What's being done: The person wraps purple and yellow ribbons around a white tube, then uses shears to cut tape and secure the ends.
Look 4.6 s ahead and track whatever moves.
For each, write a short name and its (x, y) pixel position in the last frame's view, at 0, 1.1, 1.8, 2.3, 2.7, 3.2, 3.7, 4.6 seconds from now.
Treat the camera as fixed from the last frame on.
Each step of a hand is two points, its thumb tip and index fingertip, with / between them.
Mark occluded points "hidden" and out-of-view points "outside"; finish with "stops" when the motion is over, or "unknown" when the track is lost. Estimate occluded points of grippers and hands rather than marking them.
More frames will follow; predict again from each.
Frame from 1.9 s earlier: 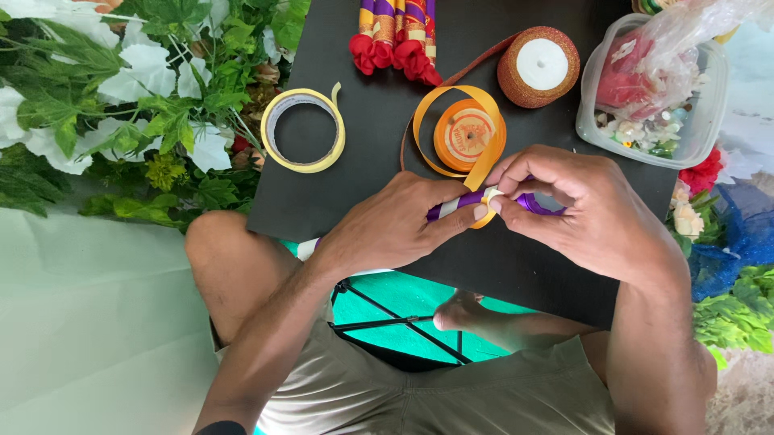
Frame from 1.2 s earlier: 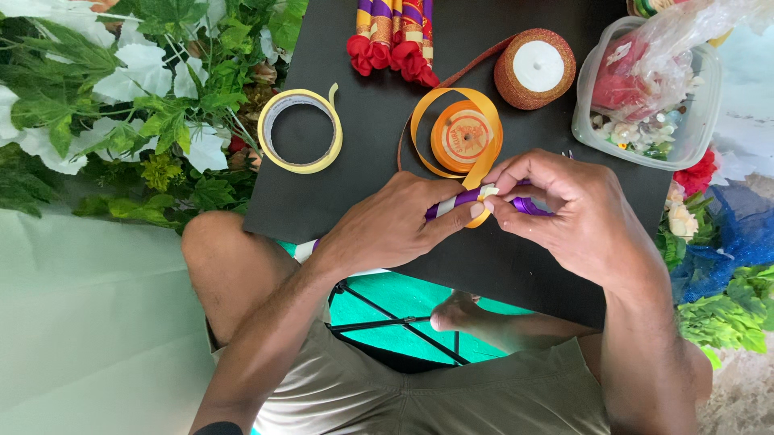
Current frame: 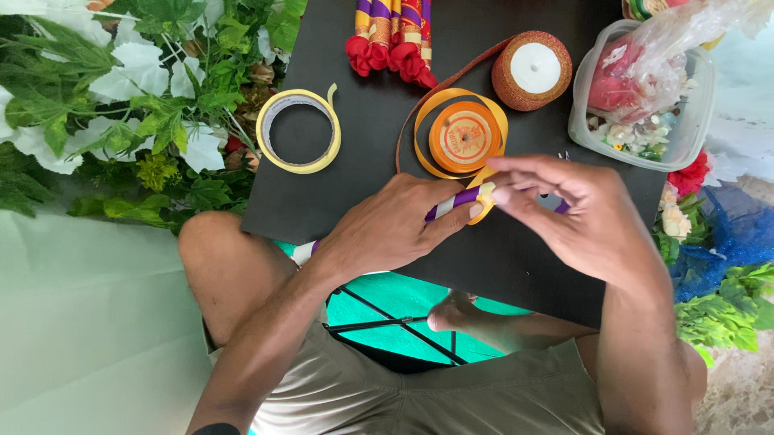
white tube wrapped in purple ribbon: (443, 209) (449, 208) (449, 202) (448, 209) (462, 231) (543, 90) (501, 99) (499, 107)
black-handled scissors: (564, 162) (564, 162) (564, 162) (564, 162) (564, 162) (564, 162) (564, 162) (578, 229)
left hand: (476, 208)/(462, 216) (481, 215)/(488, 192) (484, 208)/(477, 217) (483, 214)/(473, 220) (500, 252)/(500, 210) unknown
right hand: (495, 204)/(484, 164) (494, 196)/(478, 181) (497, 206)/(489, 172) (496, 213)/(482, 183) (518, 230)/(507, 198) (642, 138)/(650, 121) (577, 151)/(589, 135) (586, 241)/(613, 237)

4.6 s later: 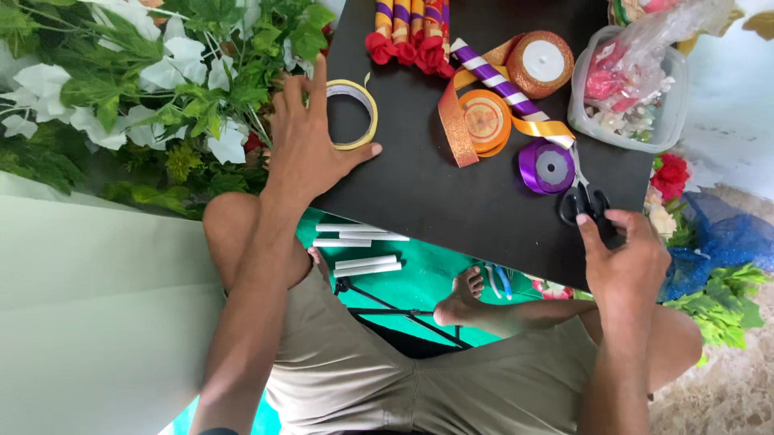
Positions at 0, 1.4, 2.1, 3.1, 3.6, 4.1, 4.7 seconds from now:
roll of yellow masking tape: (345, 115) (325, 253) (325, 253) (327, 255) (329, 256) (329, 257) (324, 279)
black-handled scissors: (582, 193) (529, 227) (323, 192) (327, 192) (336, 196) (327, 192) (331, 191)
left hand: (378, 143)/(321, 59) (334, 275)/(341, 222) (338, 274)/(342, 221) (339, 276)/(344, 224) (342, 281)/(344, 225) (342, 278)/(343, 228) (336, 290)/(340, 255)
right hand: (586, 218)/(610, 214) (516, 238)/(522, 234) (353, 205)/(368, 200) (357, 209)/(372, 200) (370, 204)/(381, 202) (354, 206)/(372, 201) (351, 203)/(368, 199)

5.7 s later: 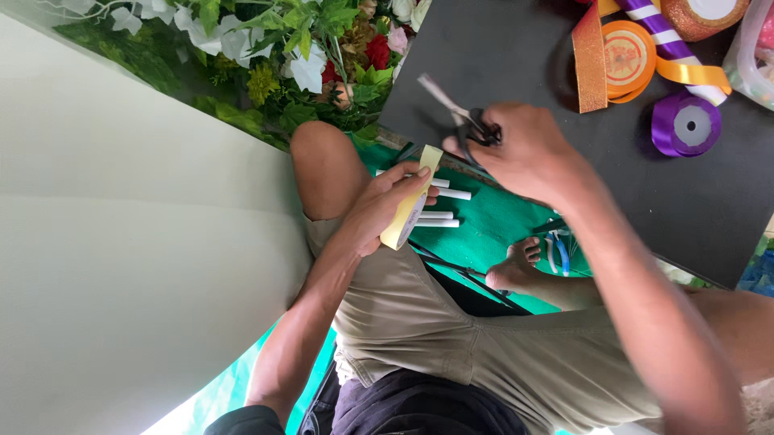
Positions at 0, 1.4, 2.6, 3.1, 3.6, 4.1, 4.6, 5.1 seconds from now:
roll of yellow masking tape: (406, 208) (413, 211) (410, 215) (428, 214) stops
black-handled scissors: (462, 117) (471, 181) (469, 181) (488, 122) (466, 131) (461, 128) (481, 146) (502, 196)
left hand: (428, 175)/(432, 172) (429, 170)/(430, 181) (426, 178)/(430, 180) (447, 176)/(451, 178) (450, 170)/(455, 173) (451, 171)/(455, 173) (451, 172)/(454, 175) (449, 171)/(450, 185)
right hand: (449, 147)/(488, 155) (442, 193)/(511, 214) (458, 204)/(516, 207) (484, 150)/(503, 155) (470, 152)/(491, 149) (468, 152)/(491, 146) (493, 167)/(514, 167) (480, 214)/(546, 236)

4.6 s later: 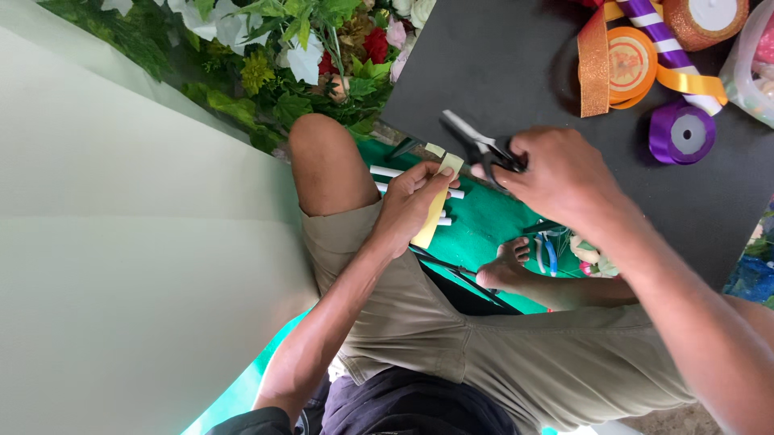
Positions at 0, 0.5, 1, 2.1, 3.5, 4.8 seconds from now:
roll of yellow masking tape: (431, 211) (431, 212) (430, 213) (428, 214) (446, 221) (445, 225)
black-handled scissors: (483, 146) (504, 197) (493, 191) (492, 188) (487, 143) (532, 199)
left hand: (452, 171)/(454, 174) (449, 170)/(450, 185) (450, 172)/(452, 183) (449, 173)/(457, 177) (469, 185)/(471, 181) (469, 185)/(470, 193)
right hand: (495, 168)/(514, 168) (482, 215)/(546, 239) (469, 203)/(536, 222) (475, 205)/(545, 202) (490, 163)/(514, 166) (513, 217)/(580, 236)

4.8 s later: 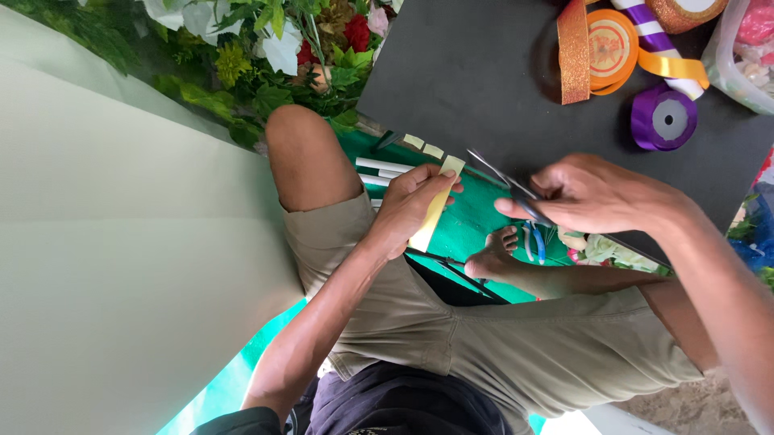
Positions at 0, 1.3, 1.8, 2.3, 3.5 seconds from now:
roll of yellow masking tape: (429, 216) (430, 216) (430, 216) (429, 215) (450, 222)
black-handled scissors: (514, 188) (500, 189) (495, 189) (498, 189) (496, 139)
left hand: (452, 175)/(454, 183) (452, 173)/(456, 180) (452, 171)/(457, 179) (451, 171)/(457, 179) (474, 185)/(480, 182)
right hand: (496, 208)/(562, 225) (482, 203)/(553, 212) (476, 205)/(552, 204) (483, 206)/(553, 205) (497, 162)/(515, 166)

